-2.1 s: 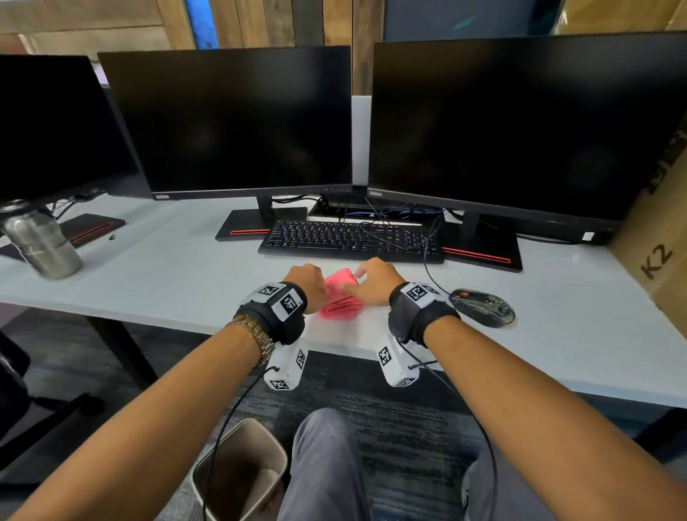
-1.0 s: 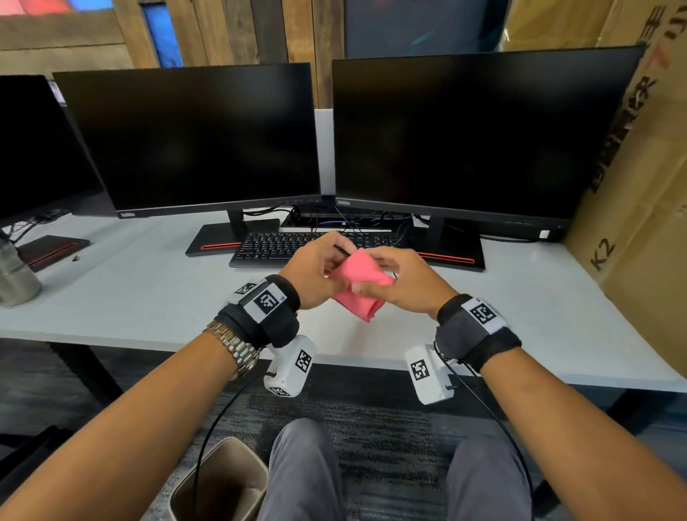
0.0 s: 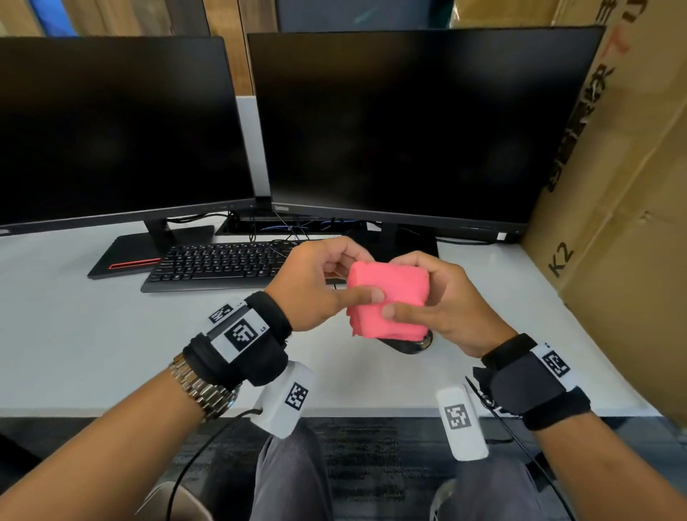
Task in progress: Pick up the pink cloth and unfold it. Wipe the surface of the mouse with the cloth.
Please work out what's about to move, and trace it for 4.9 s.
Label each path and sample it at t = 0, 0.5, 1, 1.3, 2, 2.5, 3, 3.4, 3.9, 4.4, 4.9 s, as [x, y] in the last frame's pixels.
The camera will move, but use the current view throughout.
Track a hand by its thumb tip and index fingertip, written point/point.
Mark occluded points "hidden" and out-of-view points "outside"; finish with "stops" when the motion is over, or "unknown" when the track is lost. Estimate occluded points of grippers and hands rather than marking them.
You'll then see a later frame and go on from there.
pink cloth: [389, 300] [461, 300] [443, 319] [423, 351] [396, 317] [390, 319] [385, 322] [384, 324] stops
black patterned wired mouse: [408, 341] [408, 341] [392, 334] [362, 360] [354, 361] stops
left hand: [383, 298]/[374, 270] [381, 339]/[366, 313] [377, 316]/[359, 308] [370, 367]/[354, 311] [363, 400]/[345, 318] stops
right hand: [390, 311]/[389, 276] [454, 304]/[451, 287] [440, 327]/[421, 314] [420, 362]/[403, 348] [392, 323]/[395, 314] [382, 322]/[382, 316] [372, 343]/[376, 323] [371, 339]/[372, 324] [375, 338]/[373, 330] [372, 342]/[371, 332] [372, 343]/[371, 330]

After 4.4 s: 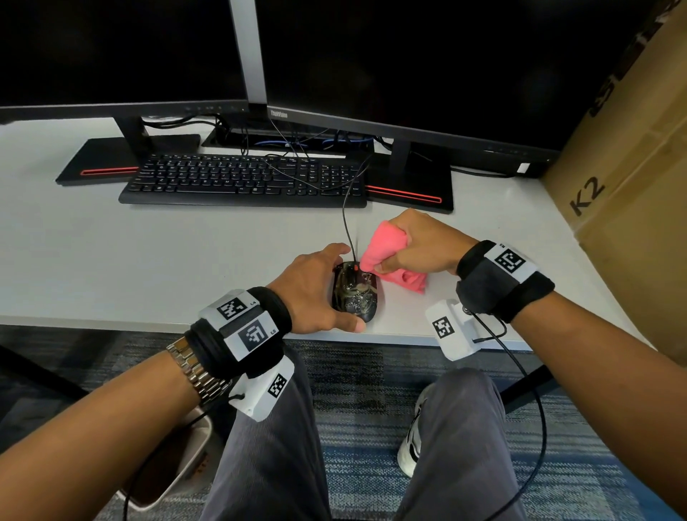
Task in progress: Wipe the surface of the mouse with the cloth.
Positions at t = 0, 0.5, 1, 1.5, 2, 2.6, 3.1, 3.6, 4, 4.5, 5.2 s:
pink cloth: [390, 254] [389, 254] [393, 257] [395, 260] [393, 263] [388, 264] [379, 264] [373, 264] [388, 258] [393, 264] [392, 266]
right hand: [377, 270]/[376, 259] [376, 271]/[376, 258] [380, 273]/[375, 262] [381, 275]/[379, 265] [382, 283]/[380, 266] [383, 282]/[370, 276] [378, 282]/[359, 287] [373, 282]/[364, 287] [384, 276]/[374, 275] [383, 286]/[382, 267] [387, 287]/[382, 281]

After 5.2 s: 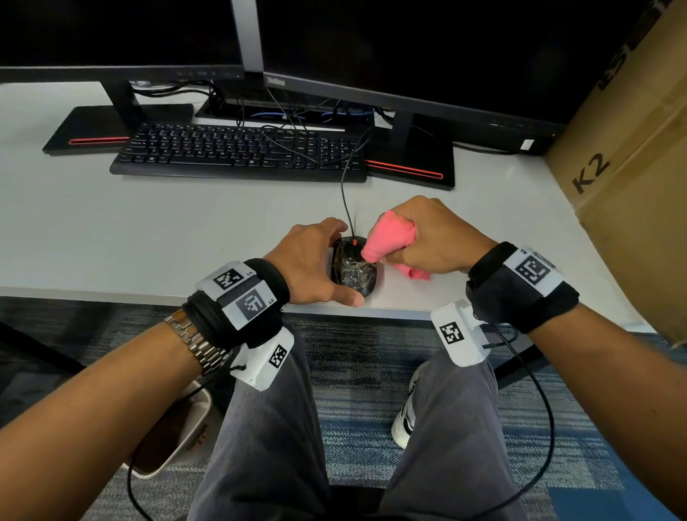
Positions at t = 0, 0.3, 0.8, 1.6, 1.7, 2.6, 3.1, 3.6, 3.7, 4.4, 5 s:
pink cloth: [392, 240] [400, 240] [401, 248] [398, 249] [399, 244] [392, 251] [394, 256] [398, 260] [403, 247] [400, 259] [399, 269]
right hand: [387, 261]/[382, 254] [385, 258]/[391, 236] [385, 263]/[389, 244] [388, 267]/[396, 252] [387, 262]/[395, 248] [386, 267]/[390, 261] [392, 272]/[396, 271] [397, 273]/[395, 270] [395, 264]/[396, 260] [386, 281]/[397, 265] [392, 288]/[399, 282]

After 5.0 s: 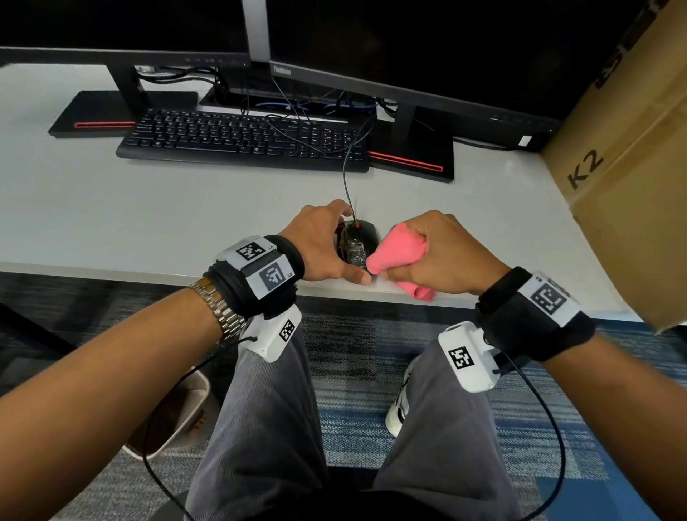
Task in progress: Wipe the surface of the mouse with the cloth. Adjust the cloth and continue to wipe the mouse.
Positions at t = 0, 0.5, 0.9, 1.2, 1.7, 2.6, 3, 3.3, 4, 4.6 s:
pink cloth: [399, 254] [398, 251] [413, 233] [403, 241] [397, 234] [406, 209] [397, 212] [403, 223] [417, 185] [354, 186]
left hand: [370, 281]/[348, 215] [370, 281]/[347, 214] [368, 281]/[347, 216] [368, 281]/[347, 216] [368, 281]/[347, 215] [369, 282]/[348, 213] [368, 283]/[348, 213] [369, 282]/[349, 211] [370, 216]/[343, 180] [347, 195]/[332, 190]
right hand: [392, 272]/[399, 266] [386, 271]/[394, 259] [392, 243]/[391, 226] [382, 249]/[382, 231] [375, 249]/[384, 227] [386, 218]/[384, 207] [379, 223]/[377, 213] [386, 234]/[383, 222] [400, 181]/[400, 164] [364, 178]/[355, 152]

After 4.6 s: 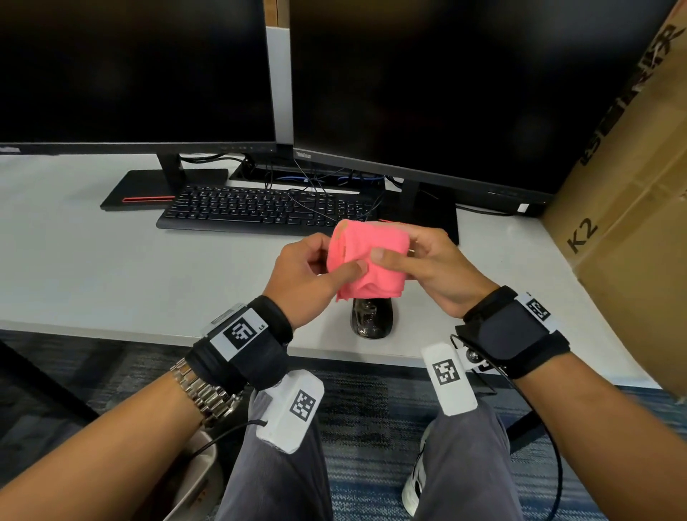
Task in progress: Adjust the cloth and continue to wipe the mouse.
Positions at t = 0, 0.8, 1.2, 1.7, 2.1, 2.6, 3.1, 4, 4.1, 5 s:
pink cloth: [368, 259] [353, 280] [330, 284] [320, 279] [331, 252] [322, 248] [333, 252] [364, 254] stops
left hand: [362, 268]/[348, 262] [341, 262]/[339, 239] [343, 279]/[335, 261] [319, 260]/[332, 253] [354, 270]/[352, 252] [340, 256]/[331, 256] [349, 256]/[338, 246] [370, 272]/[361, 254] [368, 275]/[364, 257] [368, 271]/[367, 258]
right hand: [377, 254]/[368, 229] [365, 263]/[355, 242] [371, 252]/[370, 230] [370, 296]/[376, 278] [364, 271]/[355, 260] [374, 289]/[374, 258] [374, 334]/[377, 272] [371, 336]/[381, 258] [373, 335]/[378, 260] [371, 334]/[385, 261]

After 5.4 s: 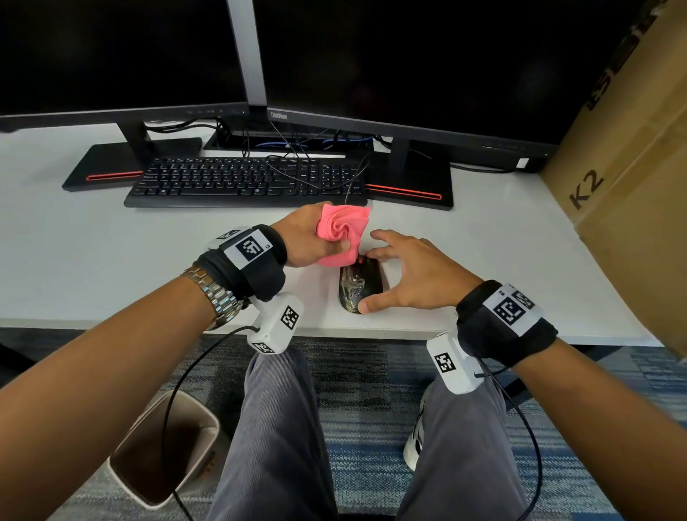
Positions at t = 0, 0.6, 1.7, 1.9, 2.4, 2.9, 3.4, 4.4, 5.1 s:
pink cloth: [342, 231] [341, 235] [342, 239] [340, 244] [338, 237] [334, 248] [328, 259] [336, 239] [346, 244]
left hand: [345, 244]/[346, 229] [343, 249]/[342, 240] [346, 254]/[340, 238] [344, 260]/[338, 244] [347, 253]/[337, 238] [341, 266]/[333, 248] [335, 273]/[326, 256] [344, 256]/[334, 240] [350, 263]/[344, 244]
right hand: [360, 309]/[374, 232] [360, 309]/[372, 233] [362, 308]/[369, 240] [361, 309]/[369, 244] [371, 311]/[364, 256] stops

